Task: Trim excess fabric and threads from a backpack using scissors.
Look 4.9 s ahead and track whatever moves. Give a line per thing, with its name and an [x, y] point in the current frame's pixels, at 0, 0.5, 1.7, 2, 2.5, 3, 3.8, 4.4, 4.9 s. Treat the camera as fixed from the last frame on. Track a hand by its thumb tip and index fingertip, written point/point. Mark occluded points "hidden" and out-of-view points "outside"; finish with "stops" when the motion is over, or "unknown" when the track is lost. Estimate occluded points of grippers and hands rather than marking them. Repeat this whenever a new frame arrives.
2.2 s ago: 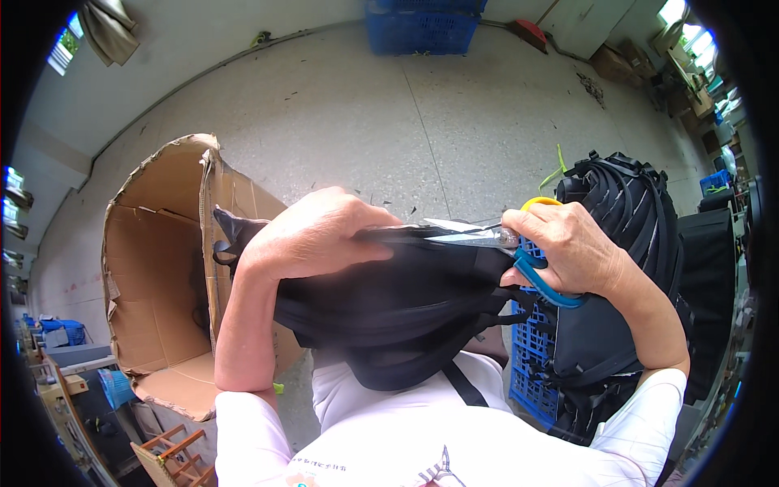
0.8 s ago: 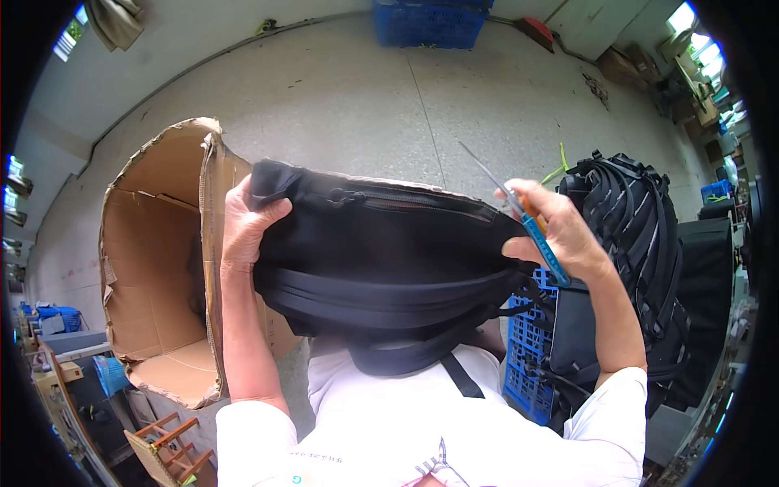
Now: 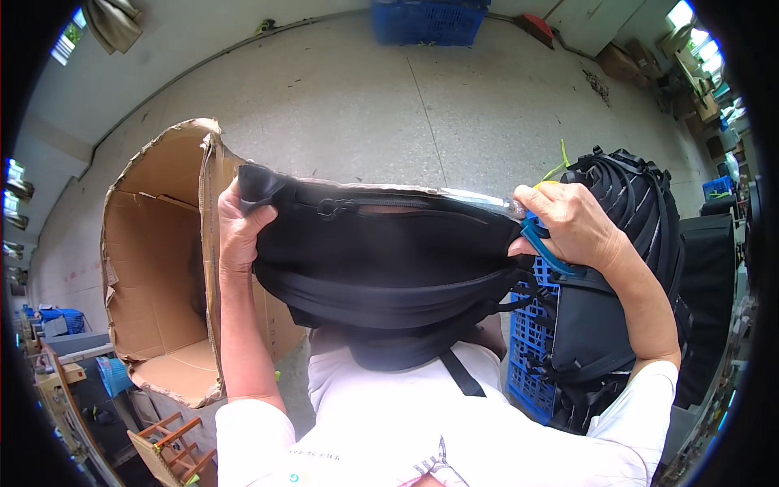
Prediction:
scissors with blue and yellow handles: [514, 207] [493, 206] [443, 206] [445, 211] [427, 210] [424, 216] [394, 215] [380, 213] [366, 211]
black backpack panel: [383, 268] [382, 273] [356, 276] [353, 279] [349, 281] [342, 284] stops
left hand: [278, 211]/[270, 180] [275, 221]/[265, 186] [266, 246]/[244, 211] [266, 248]/[245, 213] [265, 252]/[244, 217] [268, 252]/[245, 221] [278, 254]/[253, 225] [282, 250]/[256, 223] [288, 249]/[259, 222]
right hand: [510, 256]/[523, 202] [495, 267]/[497, 195] [445, 252]/[450, 195] [445, 253]/[451, 204] [431, 263]/[432, 201] [427, 260]/[429, 208] [396, 267]/[399, 208] [387, 272]/[381, 204] [368, 267]/[372, 201]

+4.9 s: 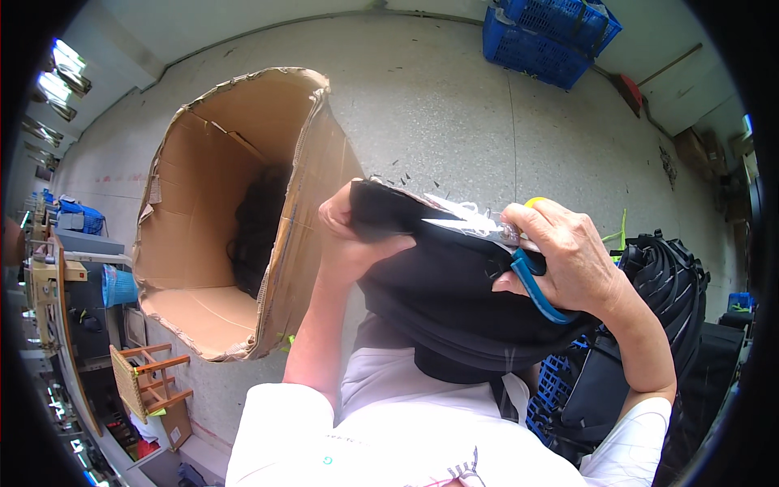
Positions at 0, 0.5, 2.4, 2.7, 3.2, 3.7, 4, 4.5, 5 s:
scissors with blue and yellow handles: [506, 234] [518, 224] [667, 411] [637, 419] [641, 401] hidden hidden [599, 260] [571, 301]
black backpack panel: hidden hidden [710, 361] [710, 361] [705, 351] [724, 358] [671, 325] [467, 234] [454, 244]
left hand: [414, 242]/[391, 204] [432, 246]/[407, 203] [284, 180]/[287, 169] [677, 345]/[655, 427] [644, 312]/[627, 366] [560, 249]/[561, 240] [706, 181]/[709, 79] [395, 153]/[396, 137] [508, 141]/[491, 103]
right hand: [493, 286]/[513, 227] [502, 276]/[520, 222] [658, 394]/[662, 398] [647, 400]/[639, 404] [647, 393]/[643, 397] unknown

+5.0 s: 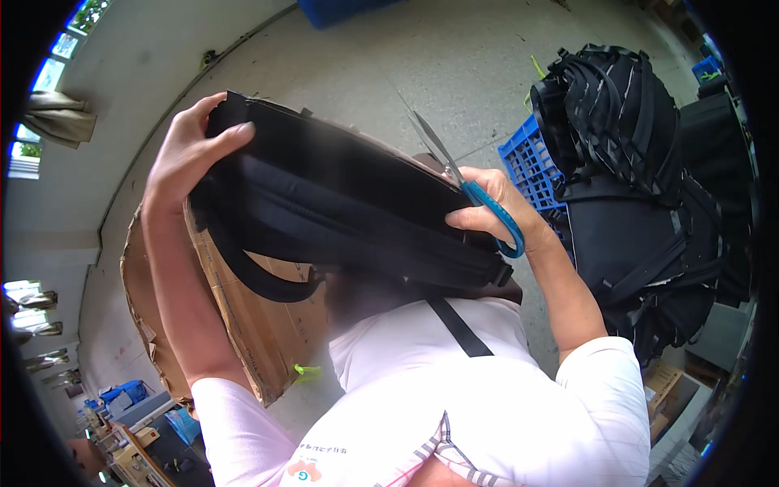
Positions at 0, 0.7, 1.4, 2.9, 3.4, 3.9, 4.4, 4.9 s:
scissors with blue and yellow handles: [460, 180] [514, 246] [523, 225] [438, 231] [426, 229] [406, 222] [397, 214] [391, 211]
black backpack panel: [347, 207] [344, 250] [343, 257] [367, 278] [378, 279] [379, 280] [380, 273] [382, 272]
left hand: [242, 129]/[243, 103] [246, 147]/[239, 138] [240, 160]/[233, 151] [276, 201]/[271, 190] [284, 212]/[282, 203] [288, 216]/[287, 205] [295, 212]/[291, 206] [297, 215]/[291, 212]
right hand: [454, 224]/[439, 193] [513, 297]/[510, 243] [511, 279]/[513, 227] [439, 270]/[464, 234] [426, 271]/[444, 229] [409, 264]/[425, 222] [399, 256]/[415, 212] [392, 252]/[404, 204]

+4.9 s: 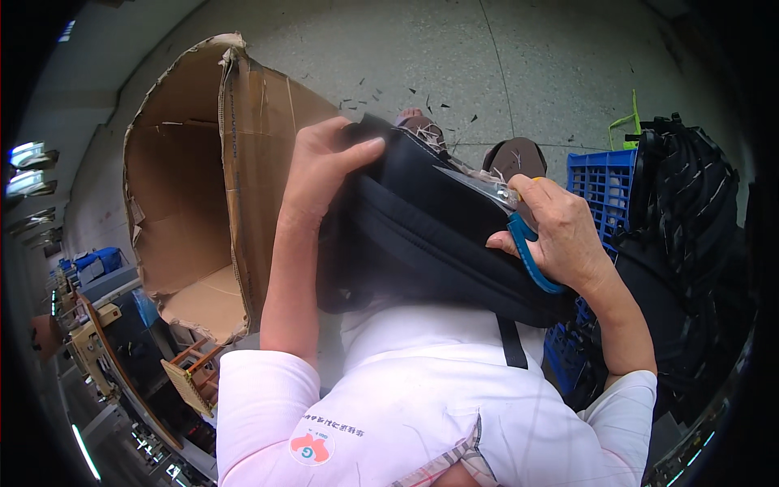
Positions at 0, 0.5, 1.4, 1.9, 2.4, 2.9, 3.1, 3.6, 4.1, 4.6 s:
scissors with blue and yellow handles: [505, 196] [496, 185] [489, 161] [492, 158] [506, 153] [519, 146] [524, 146] [721, 210] [605, 273] [666, 227]
black backpack panel: [432, 234] [433, 231] [419, 239] [420, 243] [421, 246] [428, 241] [432, 232] [614, 23] [492, 96] [499, 222]
left hand: [387, 144]/[379, 136] [379, 145]/[371, 136] [394, 152]/[385, 132] [412, 162]/[383, 111] [426, 173]/[382, 87] [424, 165]/[385, 84] [447, 112]/[404, 27] outside outside [494, 160]/[477, 142]
right hand: [488, 243]/[520, 194] [479, 227]/[510, 187] [475, 230]/[505, 157] [480, 225]/[509, 161] [501, 230]/[524, 158] [508, 218]/[531, 165] [498, 203]/[495, 153] [654, 144]/[654, 102] [577, 262]/[573, 239] [638, 283]/[663, 213]

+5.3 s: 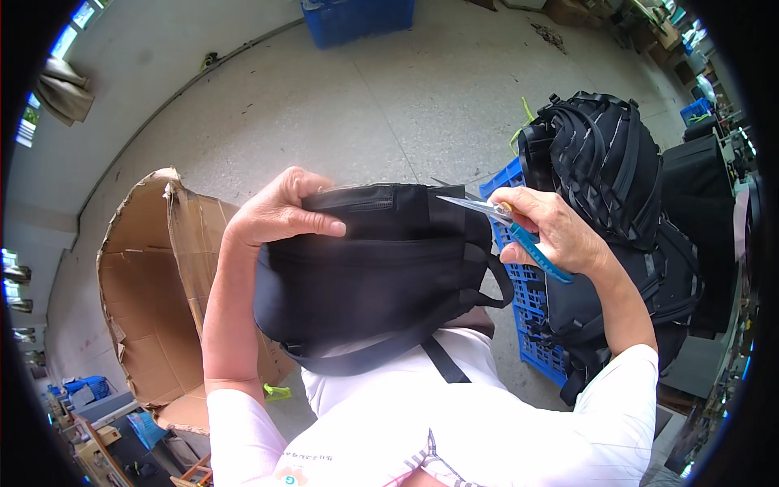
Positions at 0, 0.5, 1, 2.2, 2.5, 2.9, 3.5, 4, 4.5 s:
scissors with blue and yellow handles: [500, 213] [499, 212] [496, 207] [504, 170] [466, 187] [462, 197] [481, 199] [468, 209] [460, 228]
black backpack panel: [371, 275] [367, 274] [367, 276] [366, 280] [356, 276] [352, 273] [349, 282] [343, 290] [343, 299]
left hand: [345, 235]/[344, 217] [347, 230]/[350, 214] [353, 227]/[351, 211] [368, 236]/[363, 217] [305, 235]/[293, 193] [239, 251]/[231, 223] [228, 264]/[210, 242] [226, 278]/[205, 255] [228, 300]/[201, 282]
right hand: [496, 267]/[496, 205] [492, 261]/[497, 205] [490, 258]/[496, 201] [489, 236]/[493, 184] [455, 233]/[444, 201] [458, 251]/[452, 197] [489, 255]/[483, 189] [479, 282]/[466, 197] [464, 284]/[470, 227]

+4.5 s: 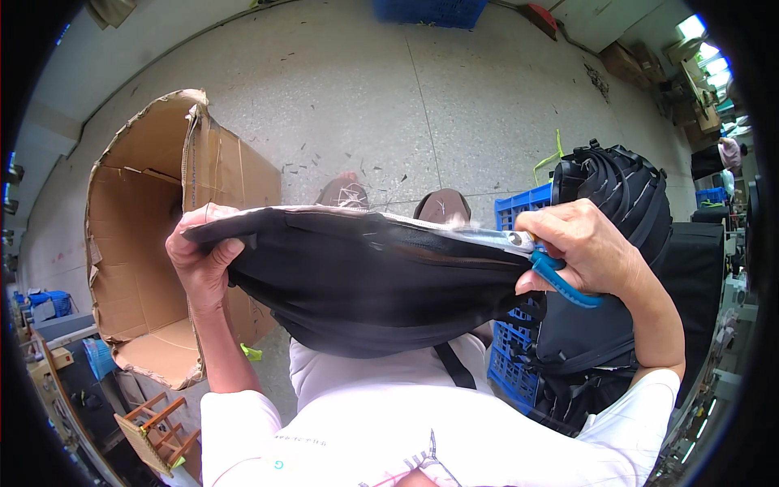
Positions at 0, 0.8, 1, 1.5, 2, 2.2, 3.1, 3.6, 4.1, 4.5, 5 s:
scissors with blue and yellow handles: [520, 241] [390, 303] [408, 331] [513, 225] [493, 246] [476, 243] [462, 241] [442, 238] [423, 236] [411, 234] [391, 231]
black backpack panel: [380, 280] [344, 255] [356, 251] [365, 287] [359, 292] [356, 291] [350, 292] [346, 292] [338, 291] [335, 293] [327, 292]
left hand: [246, 251]/[218, 223] [266, 217]/[254, 185] [263, 216]/[251, 184] [247, 264]/[225, 231] [246, 271]/[224, 237] [247, 271]/[225, 237] [247, 275]/[225, 241] [254, 278]/[231, 246] [254, 281]/[235, 240] [265, 274]/[246, 239] [270, 270]/[251, 235]
right hand: [514, 296]/[526, 243] [407, 268]/[377, 258] [433, 299]/[400, 284] [526, 302]/[508, 209] [492, 305]/[495, 237] [479, 304]/[483, 234] [461, 297]/[474, 238] [443, 298]/[455, 235] [419, 299]/[432, 230] [410, 296]/[424, 229] [390, 292]/[406, 226]

